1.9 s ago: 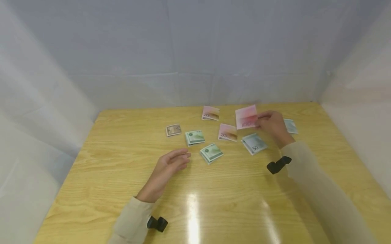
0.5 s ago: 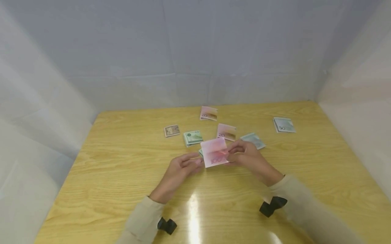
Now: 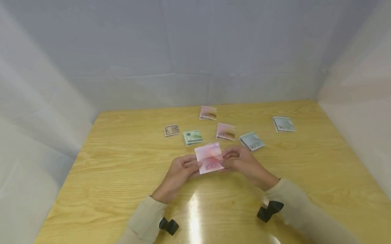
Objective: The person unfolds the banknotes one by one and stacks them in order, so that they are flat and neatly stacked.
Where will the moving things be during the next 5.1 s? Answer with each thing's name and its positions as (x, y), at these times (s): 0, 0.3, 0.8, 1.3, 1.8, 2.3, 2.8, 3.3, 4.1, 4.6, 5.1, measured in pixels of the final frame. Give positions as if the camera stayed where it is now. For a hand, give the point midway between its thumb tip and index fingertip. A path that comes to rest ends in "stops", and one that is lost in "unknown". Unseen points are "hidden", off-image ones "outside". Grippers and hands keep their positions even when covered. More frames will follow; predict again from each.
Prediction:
pink 100 banknote: (210, 158) (209, 159) (208, 160) (209, 161) (209, 162) (210, 162) (213, 164) (214, 164) (214, 167) (215, 174) (214, 176)
left hand: (197, 160) (196, 160) (198, 160) (203, 159) (205, 160) (204, 162) (195, 165) (189, 166) (189, 168) (190, 175) (188, 179)
right hand: (216, 159) (215, 160) (208, 161) (204, 163) (202, 165) (206, 165) (218, 162) (225, 162) (228, 166) (227, 172) (228, 175)

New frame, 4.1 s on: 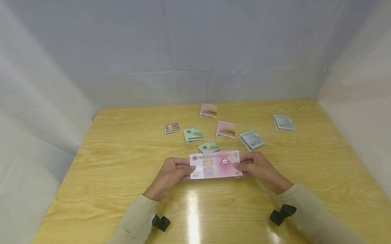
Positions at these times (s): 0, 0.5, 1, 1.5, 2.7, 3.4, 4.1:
pink 100 banknote: (215, 165) (215, 172) stops
left hand: (189, 166) (190, 172) (189, 176) (188, 177) (189, 165) stops
right hand: (228, 164) (228, 170) (228, 172) (228, 173) (256, 142) (250, 141) (251, 140)

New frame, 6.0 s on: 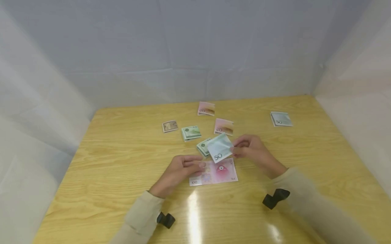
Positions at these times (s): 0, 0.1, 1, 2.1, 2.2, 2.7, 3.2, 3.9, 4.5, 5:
blue-green 50 banknote: (220, 148) (216, 150) (206, 155) (205, 156) (204, 156) (205, 158) (211, 157) (212, 158) (211, 163) (212, 169)
left hand: (197, 161) (198, 161) (196, 159) (201, 157) (200, 157) (199, 157) (196, 158) (186, 162) (185, 165) (187, 170)
right hand: (226, 148) (223, 150) (210, 156) (199, 160) (199, 161) (202, 160) (214, 155) (223, 156) (224, 162) (224, 167)

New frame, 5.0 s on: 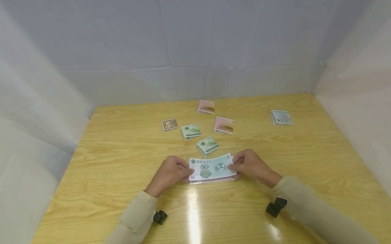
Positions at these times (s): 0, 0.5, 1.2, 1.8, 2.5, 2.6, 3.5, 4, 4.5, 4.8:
blue-green 50 banknote: (282, 117) (282, 117) (282, 117) (282, 117) (282, 117) (282, 117) (275, 119) (268, 121) (259, 123) (255, 124)
right hand: (224, 165) (225, 169) (226, 168) (251, 141) (283, 127) (283, 125) (276, 123) (269, 124) (262, 125) (258, 124)

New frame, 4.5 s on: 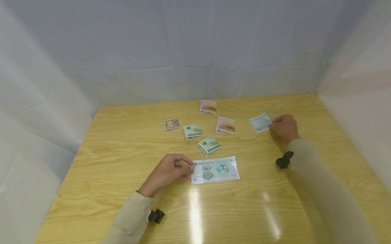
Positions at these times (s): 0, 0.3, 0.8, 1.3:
blue-green 50 banknote: (261, 123) (257, 123) (252, 124) (229, 137)
left hand: (189, 166) (189, 166) (191, 163) (193, 156)
right hand: (264, 125) (260, 124) (256, 125) (235, 138)

